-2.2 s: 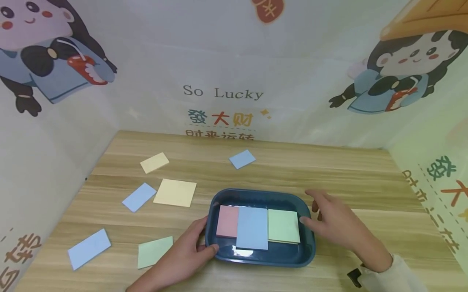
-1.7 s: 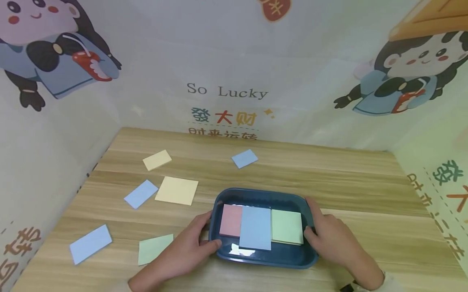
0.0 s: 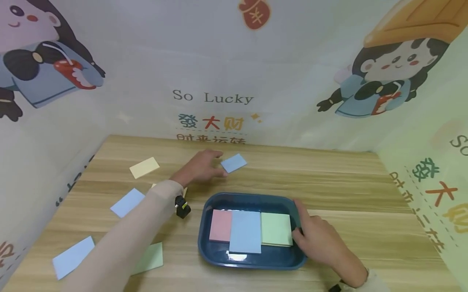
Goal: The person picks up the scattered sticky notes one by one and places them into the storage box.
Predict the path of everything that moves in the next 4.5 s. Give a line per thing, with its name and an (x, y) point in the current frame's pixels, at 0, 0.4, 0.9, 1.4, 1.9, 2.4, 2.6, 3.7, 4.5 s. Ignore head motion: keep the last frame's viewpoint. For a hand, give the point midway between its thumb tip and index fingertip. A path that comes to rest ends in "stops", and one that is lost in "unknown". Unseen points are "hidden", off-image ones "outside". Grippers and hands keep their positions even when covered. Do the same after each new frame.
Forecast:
small blue sticky note pad: (234, 163) (234, 163) (232, 164) (225, 164) (223, 171) (227, 187) (228, 194) (230, 220) (228, 216)
left hand: (221, 161) (224, 164) (222, 168) (215, 169) (213, 174) (215, 190) (215, 197) (219, 220) (218, 232)

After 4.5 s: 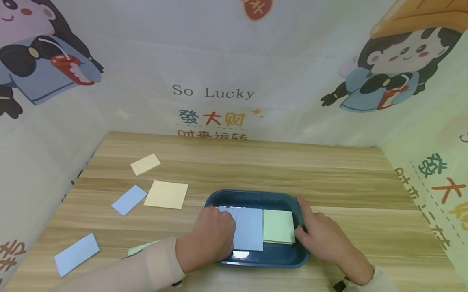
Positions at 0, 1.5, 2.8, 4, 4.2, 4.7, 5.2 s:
small blue sticky note pad: (230, 213) (221, 224) stops
small green sticky note pad: (142, 248) hidden (144, 260) (164, 241) (168, 236) (173, 229) (188, 220)
left hand: (220, 229) (200, 220) (147, 253) (164, 237) (166, 233) (171, 224) (185, 216)

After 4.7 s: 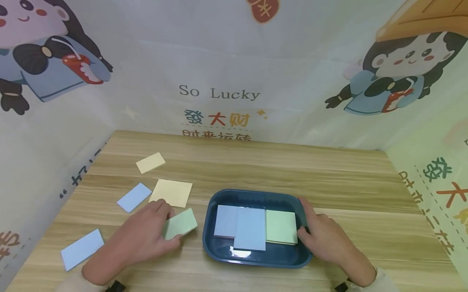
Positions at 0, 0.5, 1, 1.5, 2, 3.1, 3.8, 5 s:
small green sticky note pad: (180, 225) (195, 215) (220, 215) (234, 216) (237, 220) (236, 221) (231, 226) (231, 227)
left hand: (175, 222) (189, 214) (211, 212) (220, 213) (224, 218) (227, 222) (228, 221) (229, 218)

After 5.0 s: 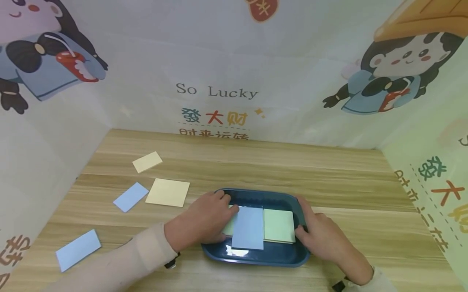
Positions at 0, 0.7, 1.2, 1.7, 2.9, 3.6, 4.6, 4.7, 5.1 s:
small blue sticky note pad: (131, 197) (131, 197) (131, 197) (131, 197) (134, 195) (132, 196) (142, 196) (145, 196) (158, 198)
left hand: (227, 218) (212, 211) (186, 213) (155, 211) (130, 196) (128, 202) (139, 199) (142, 199) (154, 200)

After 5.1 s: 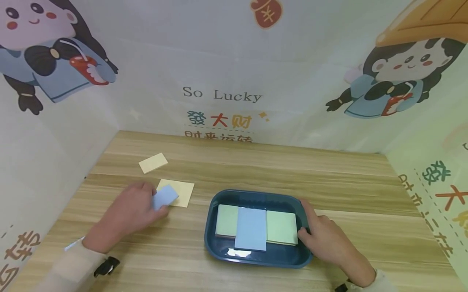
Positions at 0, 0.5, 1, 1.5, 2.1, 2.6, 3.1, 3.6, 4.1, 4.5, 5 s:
small blue sticky note pad: (164, 197) (179, 198) (198, 199) (218, 201) (233, 209) (237, 217) (238, 217) (240, 216) (241, 216) (240, 215) (236, 215)
left hand: (159, 199) (174, 197) (191, 196) (211, 196) (223, 205) (226, 212) (226, 215) (227, 216) (226, 216) (226, 219) (227, 214)

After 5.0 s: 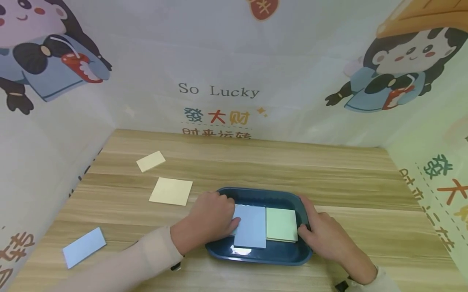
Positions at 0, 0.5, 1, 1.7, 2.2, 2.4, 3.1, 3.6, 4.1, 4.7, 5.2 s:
small blue sticky note pad: (235, 213) (225, 219) stops
small blue sticky note pad: (84, 247) (84, 247) (84, 247) (84, 247) (85, 247) (85, 247) (104, 242) (124, 236) (141, 230) (157, 225) (169, 220)
left hand: (225, 212) (206, 212) (177, 218) (118, 231) (92, 240) (89, 242) (107, 237) (126, 231) (141, 228) (155, 221) (166, 216)

